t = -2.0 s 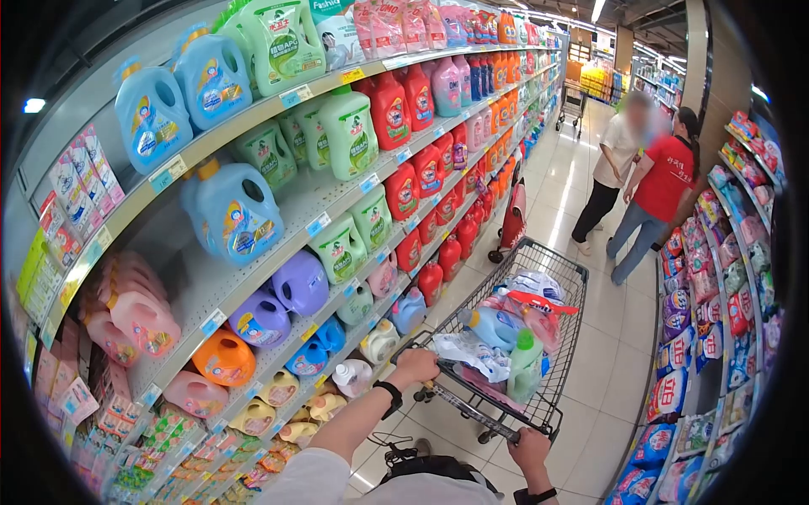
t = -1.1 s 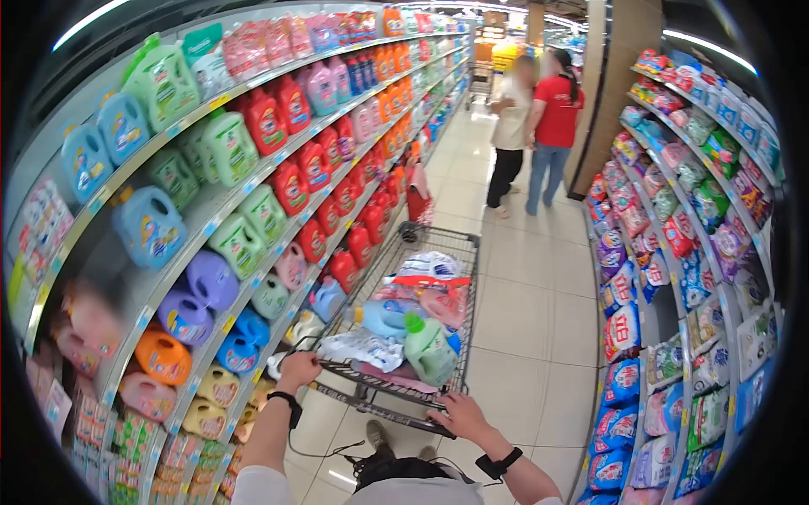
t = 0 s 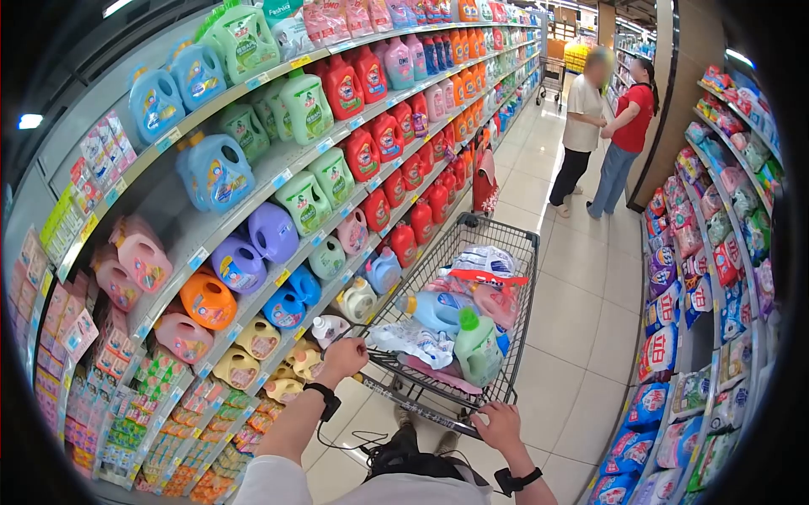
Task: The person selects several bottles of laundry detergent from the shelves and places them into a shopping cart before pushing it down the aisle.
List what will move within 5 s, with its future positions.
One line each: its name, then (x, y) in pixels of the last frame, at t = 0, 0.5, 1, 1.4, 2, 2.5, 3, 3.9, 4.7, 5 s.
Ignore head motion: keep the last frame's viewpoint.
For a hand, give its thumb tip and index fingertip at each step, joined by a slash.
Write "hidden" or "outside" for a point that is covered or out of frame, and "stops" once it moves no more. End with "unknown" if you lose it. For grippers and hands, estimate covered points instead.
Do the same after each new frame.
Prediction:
wire shopping cart: (453, 322) (449, 272) (441, 224) (473, 189) (516, 157) (499, 134) (514, 116) (548, 108) (497, 66) (497, 66)
left hand: (365, 354)/(363, 352) (367, 340)/(365, 339) (382, 307)/(381, 307) (410, 286)/(408, 287) (448, 240)/(446, 241) (469, 206)/(467, 208) (488, 181)/(487, 184) (517, 150)/(516, 152) (431, 190)/(430, 196) (428, 196)/(427, 203)
right hand: (474, 419)/(482, 415) (447, 422)/(470, 409) (460, 396)/(480, 383) (490, 360)/(507, 346) (524, 293)/(537, 289) (546, 269)/(551, 263) (558, 230)/(561, 228) (530, 167)/(536, 159) (514, 132)/(514, 128) (427, 54)/(428, 45)

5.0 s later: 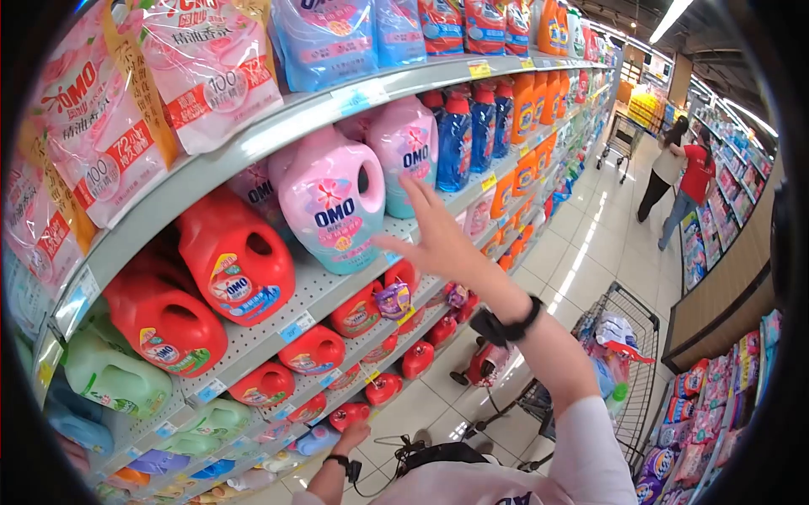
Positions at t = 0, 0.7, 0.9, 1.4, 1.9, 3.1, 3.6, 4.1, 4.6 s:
wire shopping cart: (604, 366) (604, 366) (604, 366) (604, 366) (604, 366) (604, 366) (604, 366) (604, 366) (629, 421)
large pink and teal OMO detergent jug: (331, 202) (331, 211) (342, 222) (484, 317) (666, 325) (641, 319) (625, 337) stops
left hand: (371, 429)/(369, 433) (364, 477)/(363, 475) (359, 458)/(361, 460) (365, 463)/(363, 466) (399, 423)/(396, 429) (418, 474)/(417, 478) (427, 469)/(428, 476) (435, 455)/(433, 456) (475, 431)/(474, 426)
right hand: (381, 240)/(405, 180) (335, 183)/(345, 182) (344, 189)/(359, 196) (503, 326)/(506, 305) (672, 330)/(675, 321) (647, 326)/(649, 318) (634, 356)/(636, 348) (680, 453)/(688, 438) (620, 492)/(634, 477)

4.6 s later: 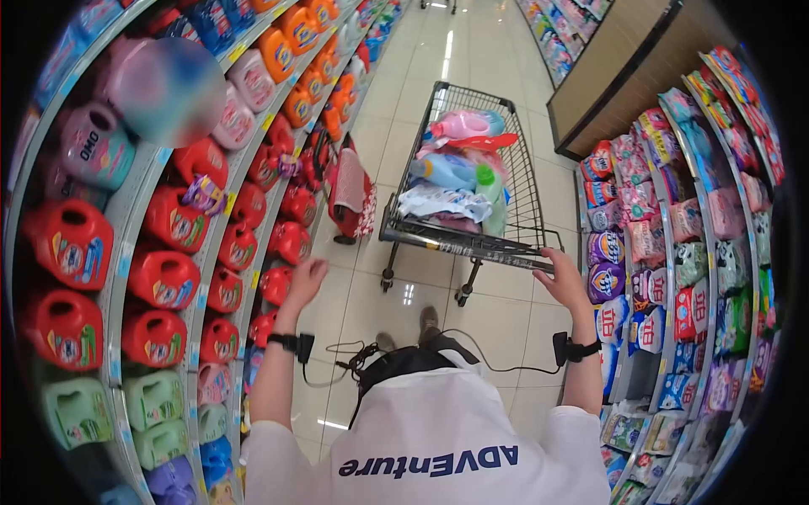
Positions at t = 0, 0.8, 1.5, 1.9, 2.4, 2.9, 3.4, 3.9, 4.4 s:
wire shopping cart: (468, 177) (462, 181) (475, 139) (481, 116) (480, 95) (482, 85) (471, 77) stops
left hand: (326, 267)/(325, 264) (413, 245)/(409, 240) (449, 185)/(444, 181) (460, 142)/(457, 140) (461, 106)/(457, 106) (457, 93)/(456, 89) (242, 20)/(219, 17) (188, 19)/(163, 24) (210, 13)/(182, 14)
right hand: (537, 272)/(545, 250) (534, 269)/(539, 262) (551, 208)/(554, 204) (553, 168)/(555, 165) (533, 130)/(539, 128) (489, 112)/(490, 94) (466, 95)/(466, 80) (291, 15)/(284, 12) (201, 13)/outside

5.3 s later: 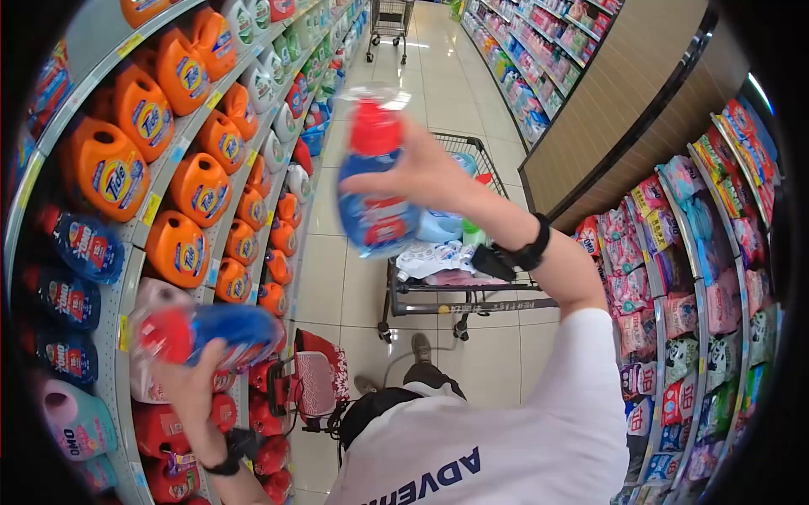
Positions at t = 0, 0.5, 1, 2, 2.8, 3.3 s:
blue OMO bottle with red cap: (215, 336) (407, 192) (439, 206) stops
blue OMO bottle with red cap: (378, 183) (462, 185) (470, 204) stops
left hand: (211, 345)/(175, 313) (446, 185)/(424, 154) (451, 196)/(453, 175) (363, 315)/(356, 301) (308, 402)/(302, 395) (340, 343)/(335, 338)
right hand: (351, 190)/(360, 122) (465, 179)/(468, 160) (472, 219)/(461, 208) (509, 287)/(499, 268) (484, 305)/(489, 300) (494, 287)/(500, 292)

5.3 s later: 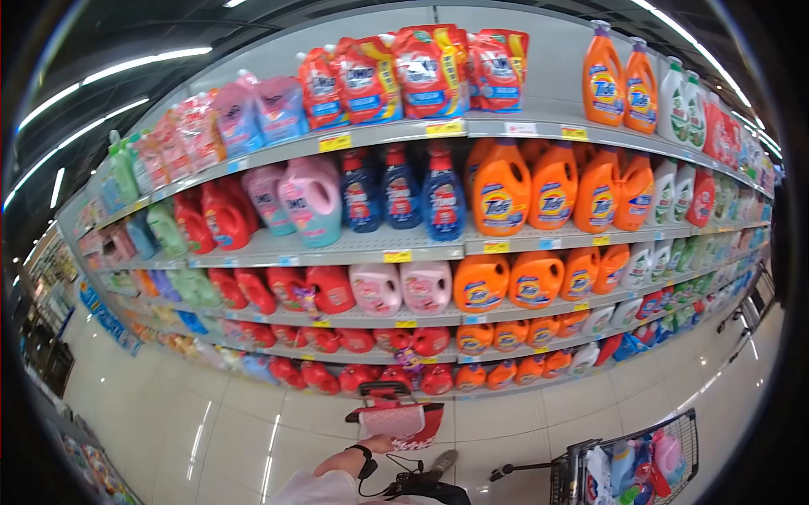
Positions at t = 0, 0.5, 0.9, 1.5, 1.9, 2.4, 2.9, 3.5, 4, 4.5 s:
wire shopping cart: (626, 470) (618, 473) outside outside outside stops
pale pink detergent bottle with red cap: (375, 288) (375, 288) (375, 288) (375, 288) (375, 288) (375, 288) (375, 288) (375, 288) (375, 292) (360, 319)
left hand: (388, 456)/(379, 456) (314, 471)/(310, 474) (315, 445)/(317, 443) (347, 477)/(359, 466) (316, 491)/(329, 488) (273, 437)/(288, 433) (244, 381)/(248, 380) (296, 333)/(304, 326) (357, 312)/(357, 293) (323, 326)/(332, 321)
right hand: (571, 502)/outside outside outside outside outside outside (280, 389)/(300, 380) (388, 286)/(395, 266) (377, 296)/(393, 277) (354, 320)/(373, 320)

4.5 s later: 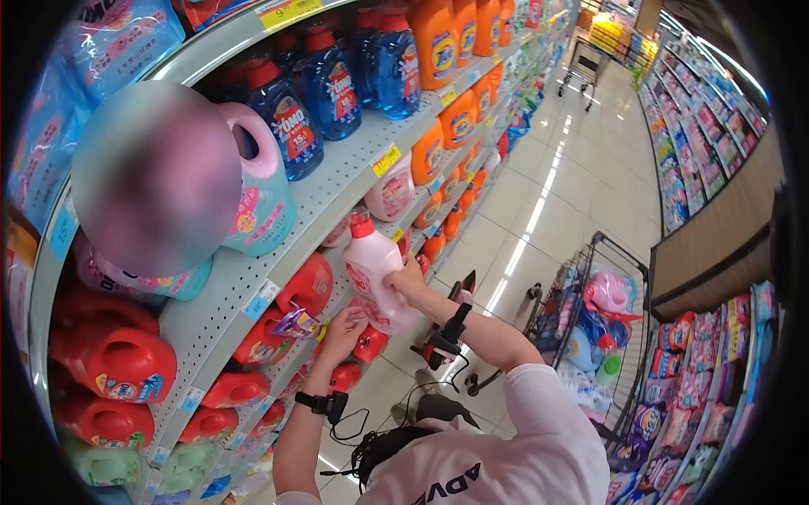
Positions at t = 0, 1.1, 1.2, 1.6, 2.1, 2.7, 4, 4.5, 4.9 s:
wire shopping cart: (594, 335) (594, 335) (594, 335) (594, 335) (594, 335) (588, 356) (561, 415) (536, 441) (524, 464)
pale pink detergent bottle with red cap: (379, 275) (644, 315) (630, 322) (629, 327) (614, 316) stops
left hand: (367, 323)/(362, 310) (395, 401)/(393, 395) (409, 407)/(407, 401) (452, 404)/(448, 397) (434, 424)/(430, 416) (345, 477)/(340, 476) (348, 503)/(343, 498) outside outside
right hand: (385, 281)/(394, 262) (644, 324)/(652, 316) (631, 334)/(638, 326) (618, 350)/(624, 339) (654, 414)/(649, 400) (576, 441)/(587, 436) outside outside outside

